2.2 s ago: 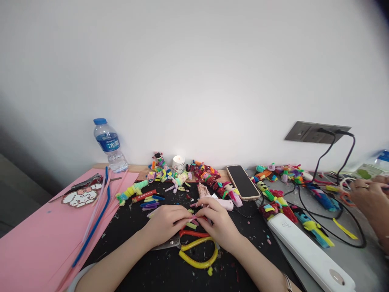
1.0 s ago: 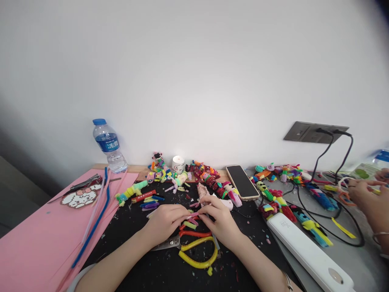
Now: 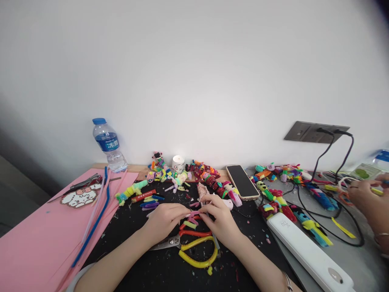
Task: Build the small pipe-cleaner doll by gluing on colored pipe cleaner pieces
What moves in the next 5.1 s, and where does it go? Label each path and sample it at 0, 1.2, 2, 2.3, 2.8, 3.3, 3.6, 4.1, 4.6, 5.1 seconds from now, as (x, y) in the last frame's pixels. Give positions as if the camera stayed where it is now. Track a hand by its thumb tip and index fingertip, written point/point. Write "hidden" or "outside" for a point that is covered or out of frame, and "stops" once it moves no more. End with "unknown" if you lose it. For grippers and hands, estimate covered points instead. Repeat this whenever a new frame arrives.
short pink pipe cleaner piece: (194, 213) (192, 215) (190, 214) (192, 217) (192, 221) stops
short light green pipe cleaner piece: hidden hidden hidden hidden hidden hidden hidden (179, 198) (179, 199) (186, 202)
left hand: (186, 213)/(193, 214) (188, 215)/(193, 217) (184, 212)/(189, 215) (185, 216)/(190, 219) (183, 219)/(188, 219) (183, 204)/(184, 194) (182, 203)/(184, 196) (176, 200)/(180, 198) (175, 198)/(181, 196) (181, 200)/(185, 203)
right hand: (202, 211)/(198, 214) (201, 212)/(198, 215) (205, 207)/(198, 208) (203, 213)/(195, 214) (201, 216)/(195, 220) (204, 209)/(200, 214) (205, 209)/(201, 216) (206, 208)/(202, 215) (206, 208)/(203, 216) (205, 208)/(199, 205)

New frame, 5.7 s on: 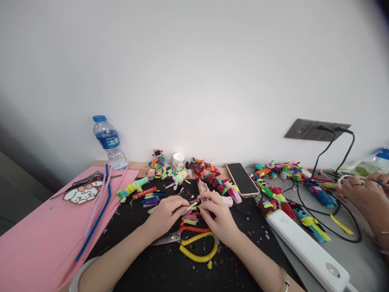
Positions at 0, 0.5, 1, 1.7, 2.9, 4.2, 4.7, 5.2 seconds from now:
short light green pipe cleaner piece: (193, 207) (195, 208) (194, 209) (197, 215) (198, 212) (181, 188) stops
pale pink hot glue gun: (204, 191) (204, 191) (204, 191) (204, 191) (204, 191) (207, 196) (208, 199) (206, 200)
left hand: (187, 205)/(190, 209) (190, 212)/(192, 215) (191, 213)/(189, 221) (194, 218)/(193, 224) (195, 216)/(194, 220) (179, 195)/(182, 199) (178, 195)/(180, 200) (179, 196)/(180, 204)
right hand: (202, 208)/(199, 211) (203, 208)/(202, 214) (203, 209)/(203, 218) (203, 209)/(204, 216) (206, 205)/(206, 213) (219, 204)/(213, 193) (205, 200)/(209, 205) (203, 203)/(209, 207)

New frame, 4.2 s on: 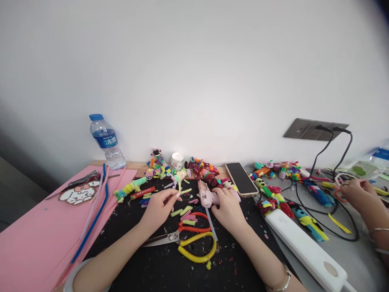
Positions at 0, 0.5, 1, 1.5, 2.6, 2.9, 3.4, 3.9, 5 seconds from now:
short light green pipe cleaner piece: (180, 187) (179, 188) (180, 189) (180, 189) (179, 189) (179, 189) (178, 188) (178, 189) (191, 206)
pale pink hot glue gun: (206, 196) (207, 199) (205, 200) (204, 200) (206, 198) (207, 197) (207, 195) (210, 191) (200, 190)
left hand: (178, 195)/(180, 199) (177, 195)/(179, 200) (178, 196)/(178, 204) (179, 197)/(179, 205) (178, 197)/(178, 205) (177, 198)/(178, 205) (177, 198)/(177, 205) (179, 197)/(179, 204) (187, 212)/(186, 219)
right hand: (218, 204)/(212, 193) (204, 200)/(208, 205) (202, 203)/(208, 207) (202, 204)/(209, 208) (203, 201)/(211, 207) (204, 200)/(212, 207) (207, 200)/(212, 205) (210, 197)/(211, 199) (199, 216)/(192, 194)

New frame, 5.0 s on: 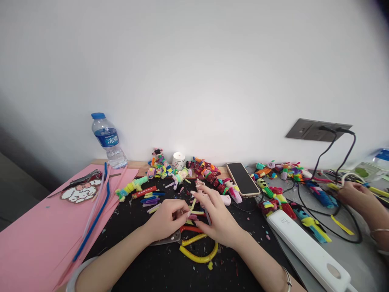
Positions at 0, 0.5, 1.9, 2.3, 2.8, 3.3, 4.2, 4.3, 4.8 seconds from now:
short light green pipe cleaner piece: (193, 206) (194, 208) (196, 212) stops
left hand: (189, 212)/(188, 218) (190, 213)/(189, 220) (191, 213)/(189, 220) (191, 214)/(189, 220) (189, 214)/(193, 212) (191, 215)/(194, 213) (191, 216)/(192, 216) stops
right hand: (201, 216)/(194, 194) (202, 211)/(195, 204) (201, 212)/(198, 212) (201, 212)/(198, 212) (202, 212)/(199, 212) (200, 213)/(198, 214) (200, 213)/(199, 216) stops

